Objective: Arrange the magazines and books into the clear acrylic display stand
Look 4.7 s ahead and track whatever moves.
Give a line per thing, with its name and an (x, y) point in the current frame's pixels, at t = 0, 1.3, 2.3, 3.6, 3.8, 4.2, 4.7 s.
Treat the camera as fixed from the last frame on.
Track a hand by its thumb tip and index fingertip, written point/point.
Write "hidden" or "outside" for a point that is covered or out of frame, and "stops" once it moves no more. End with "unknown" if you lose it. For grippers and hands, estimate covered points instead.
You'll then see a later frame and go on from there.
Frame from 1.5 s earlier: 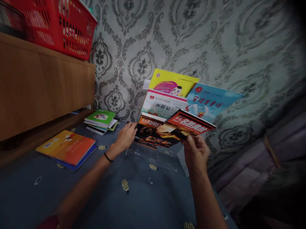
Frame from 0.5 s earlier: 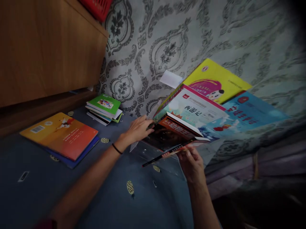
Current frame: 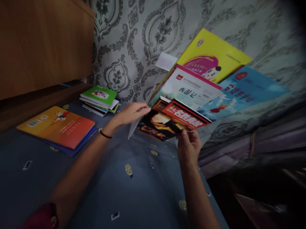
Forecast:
red and black landmarks book: (172, 122) (155, 129) (155, 129) (155, 129) (156, 129) (156, 131) (156, 132)
left hand: (148, 111)/(148, 114) (141, 123)/(142, 122) (142, 124)/(142, 121) (143, 125)/(140, 122) stops
right hand: (185, 131)/(186, 132) (166, 136)/(164, 135) (167, 136)/(167, 138) (166, 138)/(167, 137) (165, 138)/(167, 137) (166, 139)/(167, 137) (168, 141)/(169, 142)

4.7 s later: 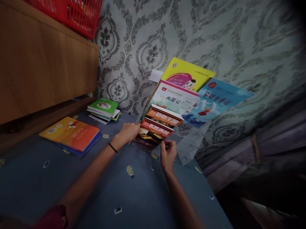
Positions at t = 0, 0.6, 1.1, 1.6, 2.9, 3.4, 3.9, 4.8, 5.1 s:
orange illustrated book: (70, 133) (70, 133) (70, 133) (74, 132) (125, 176) (123, 178) stops
blue book with circle design: (88, 148) (88, 148) (88, 148) (88, 148) (88, 148) (88, 148) (88, 148) (88, 148) (76, 135)
left hand: (140, 129)/(138, 128) (141, 135)/(136, 132) (135, 139)/(133, 137) (81, 126)/(77, 120) (115, 164)/(113, 156) unknown
right hand: (163, 141)/(164, 142) (160, 144)/(161, 145) (157, 151)/(157, 152) (138, 160)/(137, 161) (136, 162)/(134, 157) (135, 163)/(132, 162) stops

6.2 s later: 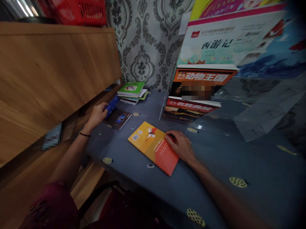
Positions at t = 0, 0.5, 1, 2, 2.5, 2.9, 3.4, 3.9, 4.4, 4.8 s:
orange illustrated book: (155, 146) (155, 146) (155, 146) (161, 155) (160, 163) (150, 171) (158, 137) (151, 142) stops
blue book with circle design: (111, 106) (111, 114) (114, 116) stops
left hand: (106, 110)/(109, 106) (113, 120)/(118, 116) (135, 139)/(139, 134) (147, 150)/(148, 131) (144, 174)/(160, 149) (133, 174)/(152, 169) (153, 115)/(149, 118) (145, 119)/(144, 125) (142, 129)/(145, 126) (144, 128)/(146, 123)
right hand: (166, 136)/(164, 135) (166, 136)/(164, 135) (170, 146)/(168, 140) (170, 154)/(176, 149) (168, 171)/(168, 155) (164, 200)/(161, 172) (165, 147)/(159, 139) (163, 139)/(160, 137) (170, 136)/(166, 139) (155, 138)/(156, 129)

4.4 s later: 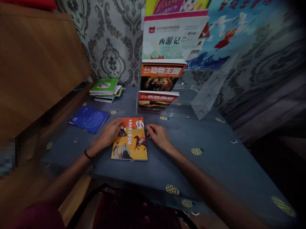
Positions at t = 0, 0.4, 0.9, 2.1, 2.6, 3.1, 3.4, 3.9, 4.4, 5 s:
orange illustrated book: (130, 139) (129, 138) (126, 117) stops
blue book with circle design: (89, 119) (89, 119) (90, 117) (127, 130) (130, 138) (130, 142) stops
left hand: (121, 126)/(124, 122) (122, 125)/(124, 120) (99, 130)/(95, 121) (118, 149)/(128, 141) (121, 157)/(127, 145) (128, 143)/(128, 130) (129, 138)/(128, 129) (127, 138)/(126, 128) (124, 134)/(127, 127) (125, 134)/(127, 127)
right hand: (146, 128)/(144, 131) (134, 132)/(134, 124) (135, 131)/(134, 124) (147, 118)/(136, 124) (140, 131)/(142, 135) (143, 137)/(147, 142) (142, 134)/(144, 129) (131, 132)/(126, 121) (126, 132)/(120, 123) (134, 130)/(135, 122)

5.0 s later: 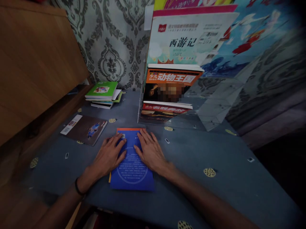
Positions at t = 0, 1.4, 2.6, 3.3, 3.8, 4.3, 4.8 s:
blue book with circle design: (132, 161) (124, 163) (144, 155) (143, 155) (139, 151) (140, 151) (139, 154)
left hand: (125, 149)/(127, 140) (119, 141)/(124, 134) (124, 162)/(119, 163) (119, 146)/(123, 137) (115, 145)/(119, 134) (116, 156)/(118, 153) (115, 162)/(117, 155)
right hand: (135, 144)/(136, 134) (117, 188)/(106, 178) (164, 156)/(152, 154) (125, 186)/(113, 183) (120, 154)/(112, 150) (120, 149)/(114, 142) (122, 151)/(120, 139)

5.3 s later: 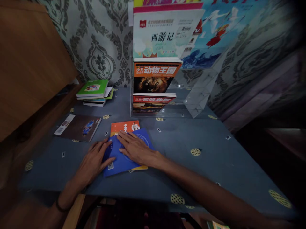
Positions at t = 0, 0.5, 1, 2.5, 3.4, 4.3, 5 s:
blue book with circle design: (127, 152) (129, 152) (131, 153) (142, 135) (159, 143) (154, 97) (150, 102)
left hand: (114, 156)/(112, 143) (115, 156)/(113, 142) (112, 141)/(110, 142) (124, 134)/(123, 129) (133, 124)/(128, 126) (138, 99)/(134, 86) (135, 101)/(136, 97)
right hand: (118, 150)/(115, 137) (141, 141)/(138, 129) (146, 138)/(145, 130) (171, 132)/(169, 134) (172, 133)/(170, 140) (166, 100)/(162, 107) (160, 104)/(158, 107)

